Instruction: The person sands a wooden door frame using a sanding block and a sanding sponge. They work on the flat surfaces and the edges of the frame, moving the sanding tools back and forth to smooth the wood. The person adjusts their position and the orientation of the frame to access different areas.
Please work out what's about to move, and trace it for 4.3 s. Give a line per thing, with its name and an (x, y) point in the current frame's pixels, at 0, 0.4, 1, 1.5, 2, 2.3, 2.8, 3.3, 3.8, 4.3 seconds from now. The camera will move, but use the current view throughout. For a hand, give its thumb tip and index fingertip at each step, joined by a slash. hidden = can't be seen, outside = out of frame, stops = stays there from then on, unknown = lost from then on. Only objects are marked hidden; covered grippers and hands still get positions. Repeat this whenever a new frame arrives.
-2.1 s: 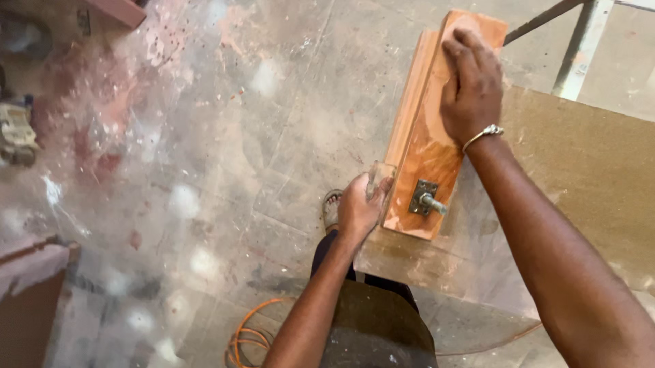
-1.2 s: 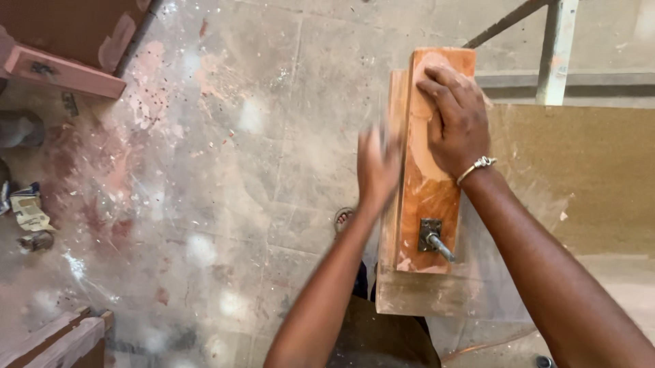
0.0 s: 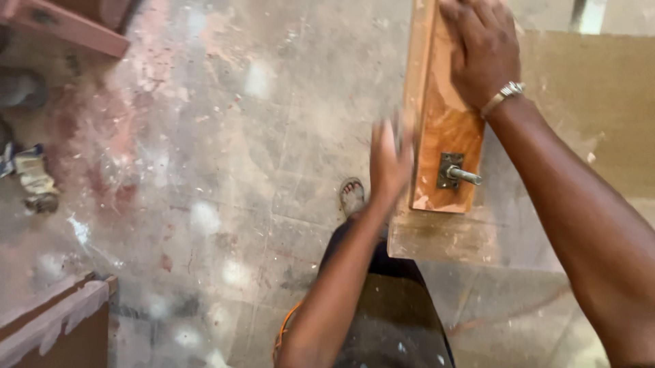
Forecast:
folded piece of sandpaper: (403, 138) (395, 161) (423, 261) (468, 218) (440, 210) (442, 213) (457, 222) (449, 209) (477, 199) (488, 160)
left hand: (409, 142)/(393, 126) (404, 171)/(389, 163) (424, 259)/(425, 254) (386, 215)/(382, 195) (402, 218)/(392, 194) (403, 220)/(387, 192) (400, 220)/(384, 192) (414, 224)/(398, 194) (443, 198)/(423, 166) (447, 202)/(430, 169)
right hand: (461, 31)/(450, 14) (465, 232)/(452, 221) (447, 272)/(454, 238) (454, 232)/(435, 212) (427, 229)/(415, 212) (427, 232)/(417, 214) (452, 239)/(436, 222) (434, 229)/(425, 209) (484, 221)/(468, 201) (500, 177)/(472, 155)

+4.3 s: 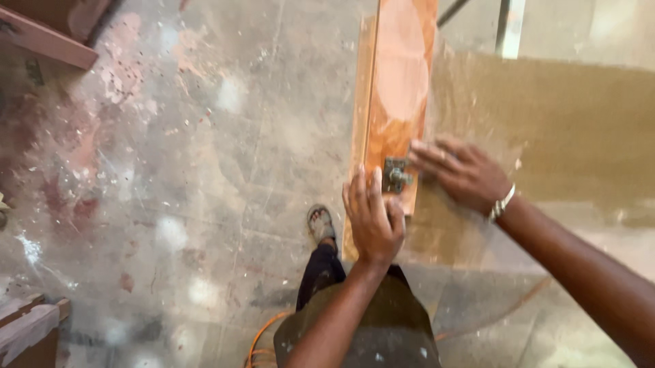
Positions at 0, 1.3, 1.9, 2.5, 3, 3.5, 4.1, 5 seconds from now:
folded piece of sandpaper: (428, 158) (410, 109) (391, 73) (412, 47) (405, 45) (414, 90) (427, 60) (433, 133)
left hand: (391, 198)/(374, 166) (373, 174)/(366, 146) stops
right hand: (440, 175)/(413, 154) (405, 110)/(376, 93) (396, 101)/(370, 72) (405, 89)/(382, 50) (412, 72)/(389, 44) (400, 119)/(390, 77) (421, 87)/(403, 51) (434, 140)/(416, 103)

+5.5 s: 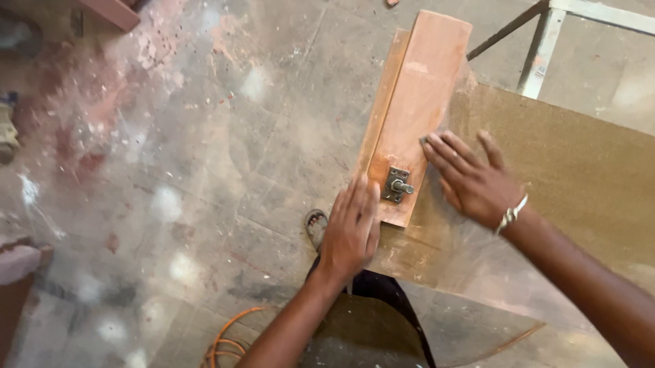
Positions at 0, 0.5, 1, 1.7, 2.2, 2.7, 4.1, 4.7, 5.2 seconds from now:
folded piece of sandpaper: (435, 146) (422, 249) (366, 216) (373, 264) (462, 259) (612, 284) (492, 132) (589, 117) (573, 111)
left hand: (374, 216)/(371, 183) (347, 223)/(361, 189) (377, 222)/(380, 183) (366, 275)/(378, 267) (360, 271)/(371, 244) (390, 293)/(404, 252) (488, 168)/(475, 132) (491, 164)/(469, 127) (487, 170)/(470, 129)
right hand: (438, 188)/(421, 149) (426, 218)/(413, 209) (417, 223)/(416, 210) (401, 264)/(414, 233) (442, 280)/(451, 249) (569, 264)/(612, 264) (466, 167)/(483, 122) (549, 145)/(580, 108) (538, 145)/(567, 105)

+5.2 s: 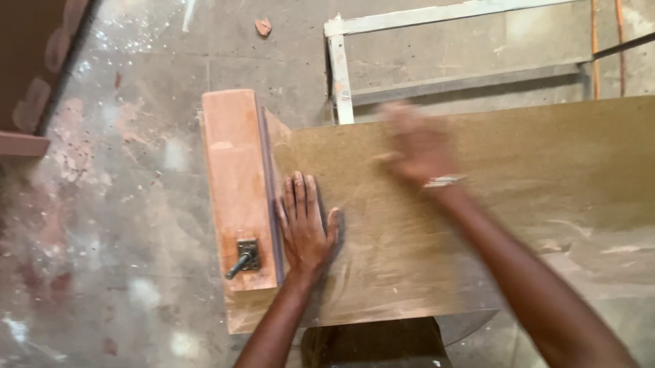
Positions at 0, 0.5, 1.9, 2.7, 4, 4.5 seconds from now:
folded piece of sandpaper: (403, 120) (477, 128) outside outside outside outside
left hand: (337, 207)/(308, 176) (473, 143)/(457, 106) outside outside outside outside
right hand: (388, 159)/(396, 115) (467, 164)/(480, 121) outside outside outside outside

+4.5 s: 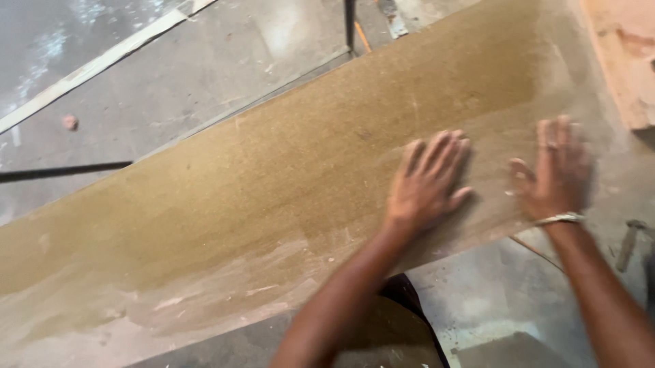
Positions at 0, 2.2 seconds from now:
folded piece of sandpaper: (558, 135) (370, 187)
left hand: (468, 190)/(455, 141) (124, 267)/(92, 273)
right hand: (509, 158)/(545, 116) (368, 222)/(362, 186)

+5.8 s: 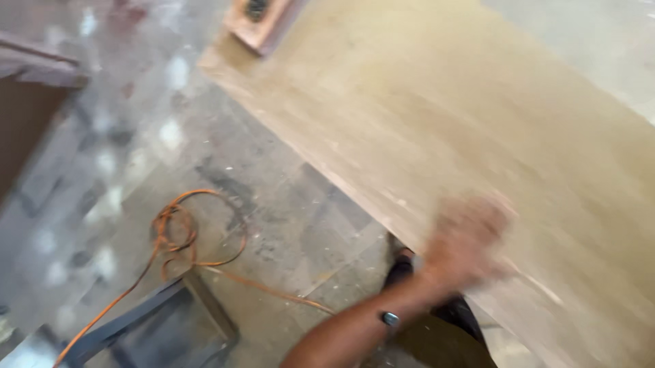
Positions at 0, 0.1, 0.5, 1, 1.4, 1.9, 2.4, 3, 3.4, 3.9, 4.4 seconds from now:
folded piece of sandpaper: hidden hidden (612, 200) (624, 310) outside outside outside outside outside outside outside
left hand: (499, 258)/(488, 201) (577, 294)/(585, 240) (589, 218)/(581, 174) (614, 232)/(623, 182) (607, 267)/(618, 224) outside outside/(547, 349) outside/(576, 367) outside outside outside

